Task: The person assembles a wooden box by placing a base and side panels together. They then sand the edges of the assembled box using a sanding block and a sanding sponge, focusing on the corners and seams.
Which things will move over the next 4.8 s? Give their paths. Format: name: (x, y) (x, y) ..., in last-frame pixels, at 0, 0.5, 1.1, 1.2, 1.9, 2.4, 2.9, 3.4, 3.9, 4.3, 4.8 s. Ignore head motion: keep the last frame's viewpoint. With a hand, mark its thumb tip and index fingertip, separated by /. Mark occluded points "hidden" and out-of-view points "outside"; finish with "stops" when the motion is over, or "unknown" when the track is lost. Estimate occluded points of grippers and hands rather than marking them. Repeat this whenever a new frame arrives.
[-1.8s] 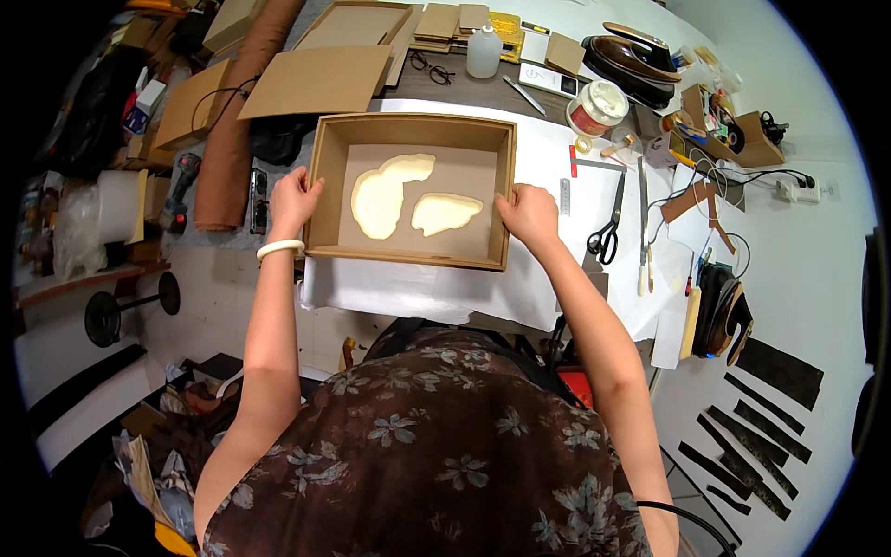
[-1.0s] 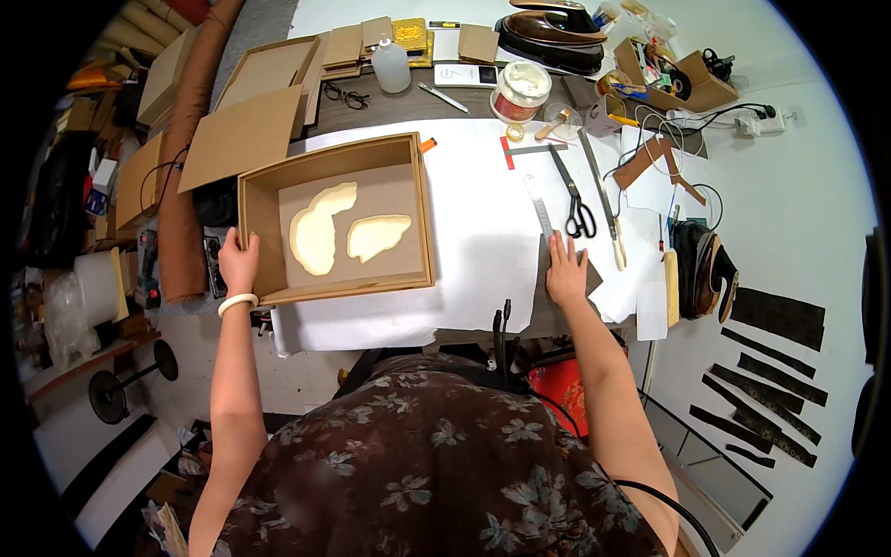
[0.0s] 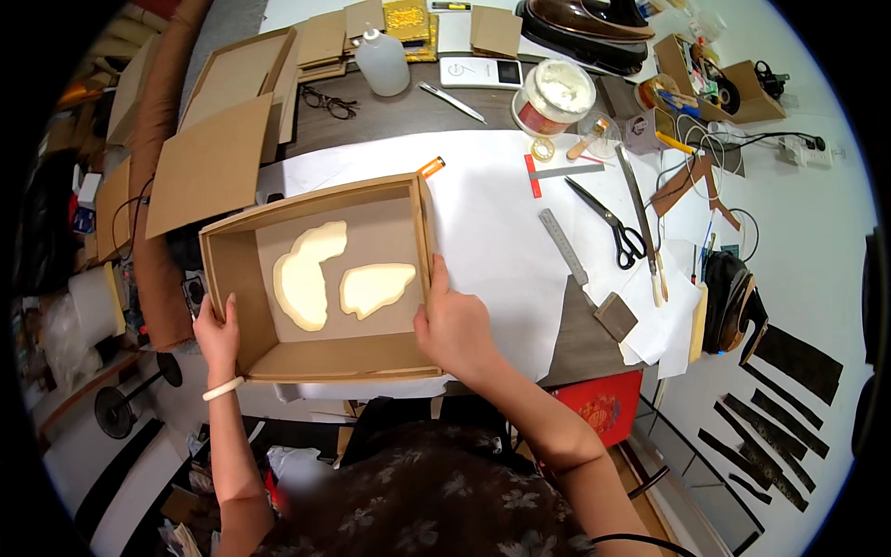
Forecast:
brown box with pale yellow cut-out insert: (326, 280) (344, 222) (400, 281) (399, 295) (395, 294) (417, 279) (388, 195) (364, 177) (364, 167) (337, 162) (353, 170)
plain brown outer box: (329, 281) (342, 226) (405, 282) (405, 293) (396, 295) (419, 282) (383, 204) (353, 193) (357, 230) (329, 319) (353, 315)
left hand: (228, 297)/(222, 298) (250, 239)/(242, 242) (290, 290)/(279, 284) (294, 308)/(284, 301) (317, 342)/(293, 317) (334, 365)/(298, 344) (335, 370)/(297, 348) (256, 214)/(251, 235) (254, 184)/(239, 207) (208, 172)/(188, 203) (228, 187)/(210, 213)
right hand: (423, 314)/(442, 260) (474, 226)/(484, 179) (536, 312)/(557, 265) (528, 318)/(545, 273) (514, 317)/(512, 272) (543, 316)/(539, 276) (508, 219)/(503, 188) (503, 160)/(536, 160) (517, 146)/(544, 165) (551, 126)/(581, 154) (545, 130)/(578, 158)

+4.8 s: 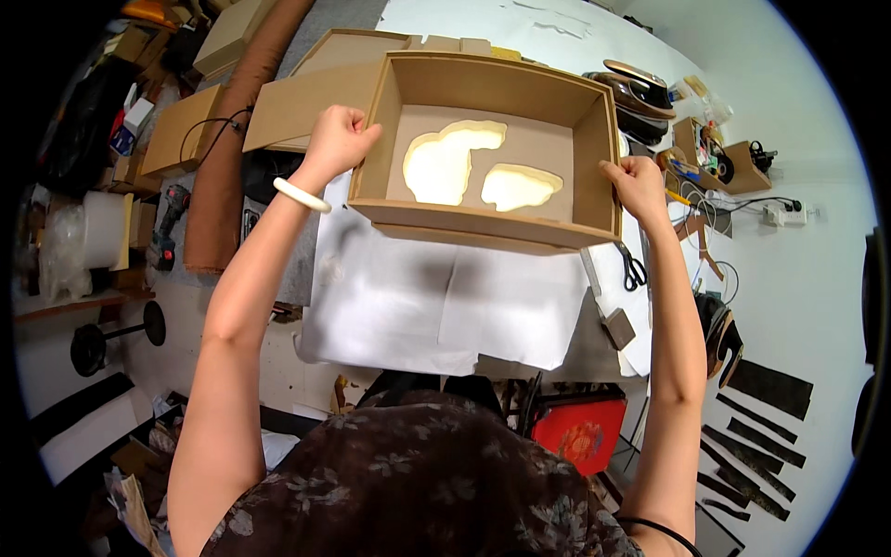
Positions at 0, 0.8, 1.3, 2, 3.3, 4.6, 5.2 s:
brown box with pale yellow cut-out insert: (486, 150) (492, 161) (483, 168) (495, 145) (463, 372) (446, 342) (394, 418)
dark grey sanding block: (618, 329) (618, 329) (618, 329) (618, 329) (618, 329) (617, 310) (606, 307)
left hand: (376, 127)/(351, 139) (391, 140)/(367, 153) (394, 152)/(374, 159) (378, 117)/(351, 125) (361, 377)/(343, 391) (461, 387)/(452, 378) (398, 472)/(394, 457)
right hand: (605, 163)/(619, 185) (586, 180)/(596, 196) (570, 186)/(581, 199) (609, 165)/(622, 186) (559, 361)/(577, 373) (613, 325)/(631, 300) (600, 311)/(625, 282)

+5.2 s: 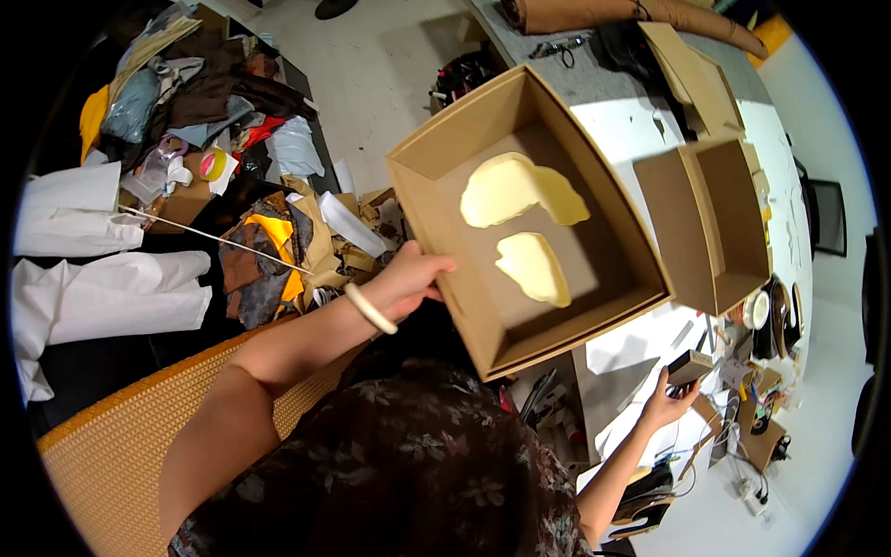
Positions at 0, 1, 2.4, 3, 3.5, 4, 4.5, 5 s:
brown box with pale yellow cut-out insert: (526, 226) (350, 96) (365, 55) stops
dark grey sanding block: (688, 368) (427, 12) (395, 42) (392, 38) (388, 31) (388, 46) (393, 61) (392, 57)
left hand: (455, 261)/(458, 251) (318, 115)/(317, 118) (363, 61)/(357, 57) (394, 74)/(390, 59) stops
right hand: (668, 371)/(697, 375) (428, 37)/(453, 25) (393, 44)/(401, 41) (387, 42)/(394, 34) (388, 41)/(394, 33) (390, 54)/(393, 43) (392, 66)/(397, 55) (392, 62)/(396, 52)

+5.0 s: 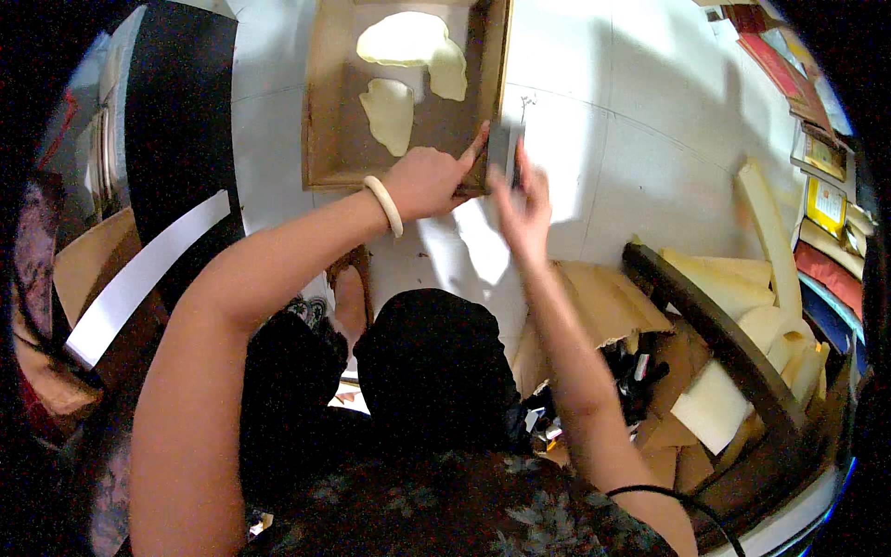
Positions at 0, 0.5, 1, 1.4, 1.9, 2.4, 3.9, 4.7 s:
dark grey sanding block: (504, 153) (530, 162) (504, 160) (514, 83) (510, 92) (524, 40) (512, 73) (502, 191)
right hand: (492, 169)/(521, 132) (509, 190)/(538, 158) (490, 177)/(519, 144) (506, 97)/(530, 72) (505, 91)/(531, 66) (516, 46)/(541, 27) (504, 84)/(528, 61) (487, 213)/(515, 179)

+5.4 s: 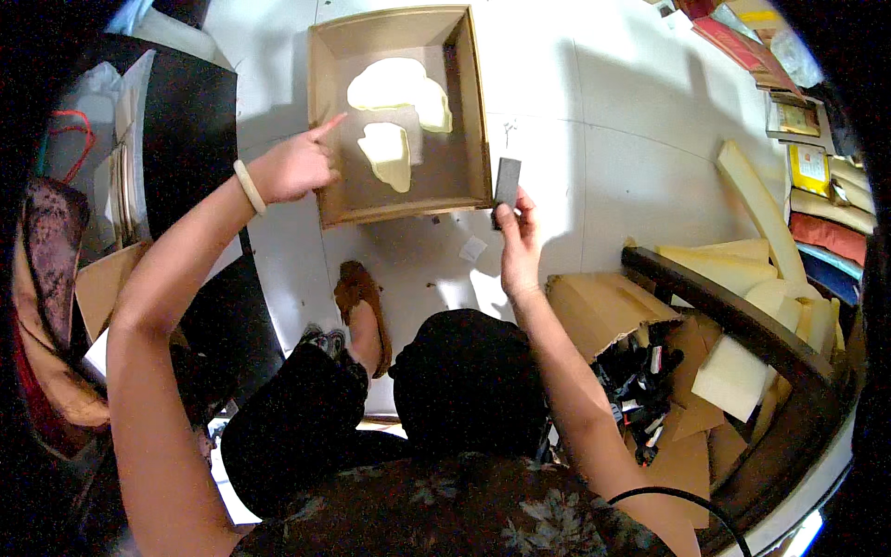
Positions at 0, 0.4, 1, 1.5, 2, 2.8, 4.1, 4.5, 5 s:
brown box with pale yellow cut-out insert: (400, 117) (425, 119) (427, 115) (426, 116) (426, 114) (422, 113) (424, 113) (425, 116) (438, 113)
dark grey sanding block: (507, 188) (572, 131) (547, 178) (545, 169) (545, 117) (542, 155) (544, 160) (546, 161) (556, 108)
left hand: (317, 177)/(324, 177) (457, 211)/(453, 204) (513, 196)/(525, 134) (504, 198)/(523, 141) (506, 199)/(522, 142) (497, 195)/(517, 139) (500, 192)/(516, 136) (506, 193)/(524, 137) (512, 192)/(530, 138)
right hand: (508, 208)/(521, 190) (575, 135)/(585, 132) (541, 185)/(557, 164) (540, 171)/(558, 150) (542, 129)/(559, 112) (533, 153)/(555, 132) (537, 171)/(556, 151) (538, 175)/(557, 153) (546, 140)/(563, 120)

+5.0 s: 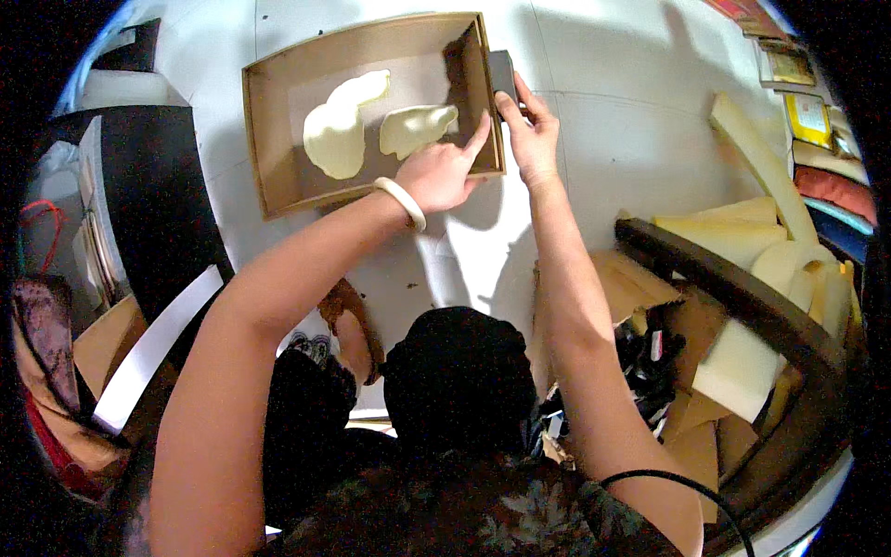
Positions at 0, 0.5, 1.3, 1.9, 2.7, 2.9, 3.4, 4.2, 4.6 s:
dark grey sanding block: (503, 79) (501, 131) (496, 33) (494, 59) (527, 142) (528, 41) (482, 200) (479, 83) (477, 73)
left hand: (470, 180)/(479, 119) (462, 182)/(474, 118) (477, 184)/(482, 117) (470, 181)/(475, 116) (273, 213)/(277, 212) (354, 240)/(376, 209) (446, 206)/(451, 135) (452, 206)/(457, 135) (455, 206)/(459, 136)
right hand: (498, 117)/(514, 91) (495, 152)/(512, 123) (497, 63)/(511, 44) (490, 82)/(505, 62) (530, 153)/(526, 140) (530, 49)/(530, 44) (471, 209)/(493, 173) (471, 108)/(493, 81) (469, 108)/(492, 79)

